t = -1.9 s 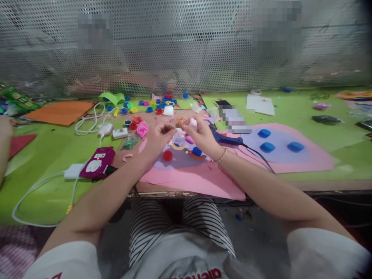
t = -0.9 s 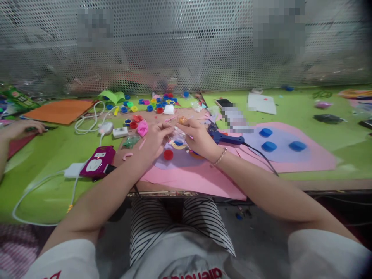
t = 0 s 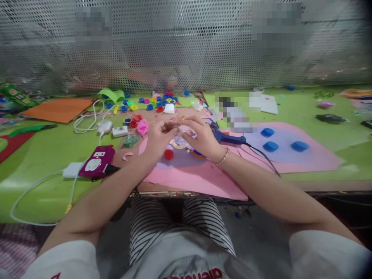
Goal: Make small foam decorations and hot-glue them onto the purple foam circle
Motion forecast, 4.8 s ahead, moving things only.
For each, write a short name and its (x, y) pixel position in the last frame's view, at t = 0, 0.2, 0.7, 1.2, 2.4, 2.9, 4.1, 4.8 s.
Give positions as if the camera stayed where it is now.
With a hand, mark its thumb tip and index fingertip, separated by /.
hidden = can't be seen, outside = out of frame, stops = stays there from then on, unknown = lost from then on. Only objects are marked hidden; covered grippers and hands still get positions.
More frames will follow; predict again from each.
pale pink foam clay lump: (187, 129) (188, 130) (190, 128) (194, 125) (192, 124) hidden (189, 132) (192, 131)
small clear plastic bag: (179, 139) (179, 138) (181, 137) (184, 135) (183, 136) (177, 130) (181, 141) (180, 139)
left hand: (178, 130)/(176, 124) (179, 130)/(177, 125) (180, 130)/(178, 126) (182, 131)/(182, 127) (183, 133)/(182, 130) (179, 130)/(177, 129) (183, 138)/(180, 137) (183, 140)/(177, 141)
right hand: (180, 132)/(175, 124) (179, 133)/(178, 126) (181, 131)/(181, 128) (184, 127)/(187, 128) (188, 122)/(189, 125) unknown

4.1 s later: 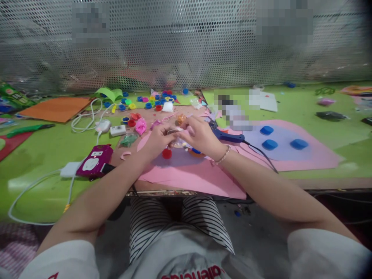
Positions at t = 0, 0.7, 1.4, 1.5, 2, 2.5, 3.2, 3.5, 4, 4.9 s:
pale pink foam clay lump: (187, 130) (190, 130) (193, 127) (195, 128) (193, 124) (192, 123) hidden hidden hidden (191, 128)
small clear plastic bag: (179, 139) (179, 138) (176, 134) (174, 134) (174, 131) (176, 132) (178, 134) (181, 138) (179, 136) (177, 133)
left hand: (181, 136)/(178, 136) (181, 139)/(175, 140) (178, 136)/(174, 133) (176, 134)/(172, 131) (176, 130)/(174, 127) (172, 131)/(175, 128) (173, 133)/(168, 140) (182, 137)/(172, 142) (175, 129)/(169, 136) (171, 125)/(161, 135)
right hand: (177, 133)/(182, 131) (178, 133)/(187, 137) (181, 129)/(185, 132) (186, 122)/(189, 127) (192, 128)/(189, 120) (187, 125)/(181, 117) (182, 135)/(177, 134) (183, 131)/(180, 132) (183, 124)/(188, 134) (188, 127)/(184, 124)

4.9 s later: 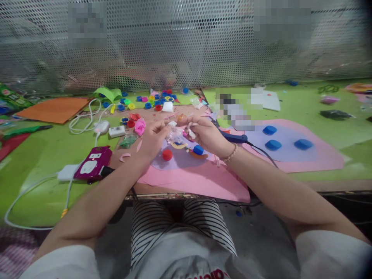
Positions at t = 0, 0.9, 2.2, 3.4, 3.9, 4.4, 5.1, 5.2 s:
left hand: (171, 126)/(161, 137) (174, 128)/(167, 136) (176, 132)/(167, 140) (176, 134)/(163, 140) (178, 137)/(165, 142) unknown
right hand: (189, 128)/(184, 125) (185, 123)/(190, 128) (182, 126)/(185, 129) stops

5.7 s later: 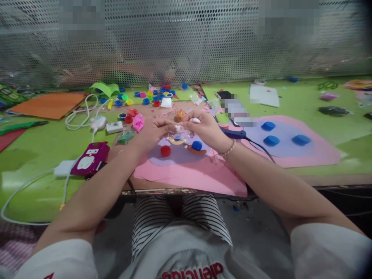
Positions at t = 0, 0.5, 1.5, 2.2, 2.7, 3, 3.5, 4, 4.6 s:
small clear plastic bag: (180, 132) (180, 132) (180, 133) (178, 134) (180, 138) (181, 137) (181, 129) (179, 129) (171, 138)
left hand: (176, 127)/(177, 126) (177, 122)/(173, 127) (179, 125)/(176, 129) (180, 123)/(177, 128) (182, 127)/(178, 130) (180, 124)/(176, 130) (174, 118)/(170, 126) (174, 122)/(174, 125) (170, 116)/(168, 123)
right hand: (181, 124)/(184, 125) (180, 122)/(184, 122) (179, 125)/(183, 125) (175, 131)/(181, 130) (177, 130)/(182, 137) (179, 124)/(188, 131) (193, 120)/(188, 120) (186, 124)/(177, 109) (174, 135)/(164, 113)

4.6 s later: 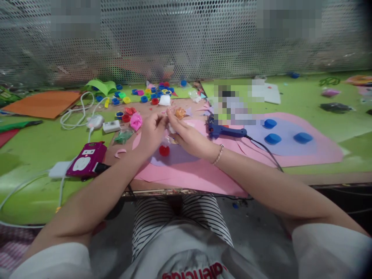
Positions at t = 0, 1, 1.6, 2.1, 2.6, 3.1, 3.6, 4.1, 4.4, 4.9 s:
small clear plastic bag: (169, 137) (166, 135) (165, 143) (162, 140) (172, 132) (175, 134) (176, 128) (177, 131) (178, 133) (176, 129)
left hand: (168, 115)/(166, 121) (163, 109)/(170, 120) (178, 120)/(173, 131) (162, 114)/(166, 124) (171, 126)/(172, 124) (178, 124)/(176, 125) (176, 122)/(173, 124) (182, 125)/(176, 131) (181, 131)/(174, 135) (176, 124)/(174, 131)
right hand: (173, 134)/(161, 112) (183, 123)/(172, 105) (175, 128)/(171, 117) (190, 112)/(186, 114) (173, 130)/(178, 132) (176, 129)/(177, 135) (179, 125)/(179, 128) (183, 134)/(181, 136) (183, 134)/(183, 139) (183, 128)/(183, 134)

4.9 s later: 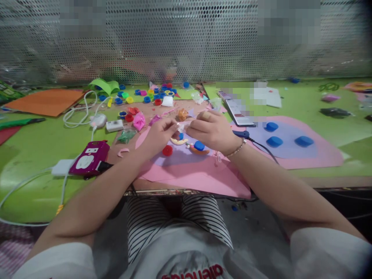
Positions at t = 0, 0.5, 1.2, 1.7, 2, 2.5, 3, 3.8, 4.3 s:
pale pink foam clay lump: hidden hidden (182, 121) (178, 123) (183, 120) (185, 117) (200, 111) (201, 108) (184, 119)
small clear plastic bag: (181, 129) (177, 125) (175, 125) (174, 126) (176, 124) (176, 122) (177, 119) (154, 110) (153, 106)
left hand: (181, 125)/(178, 131) (176, 116)/(171, 123) (176, 123)/(174, 128) (174, 117)/(174, 124) (174, 116)/(175, 123) (174, 116)/(174, 120) (167, 114)/(167, 118) (161, 109)/(160, 107) (174, 114)/(176, 115)
right hand: (188, 128)/(187, 134) (186, 129)/(179, 128) (191, 126)/(177, 116) (183, 129)/(171, 121) (183, 124)/(175, 117) (185, 123)/(181, 112) (205, 100)/(201, 104) (201, 96)/(203, 111) (184, 127)/(176, 111)

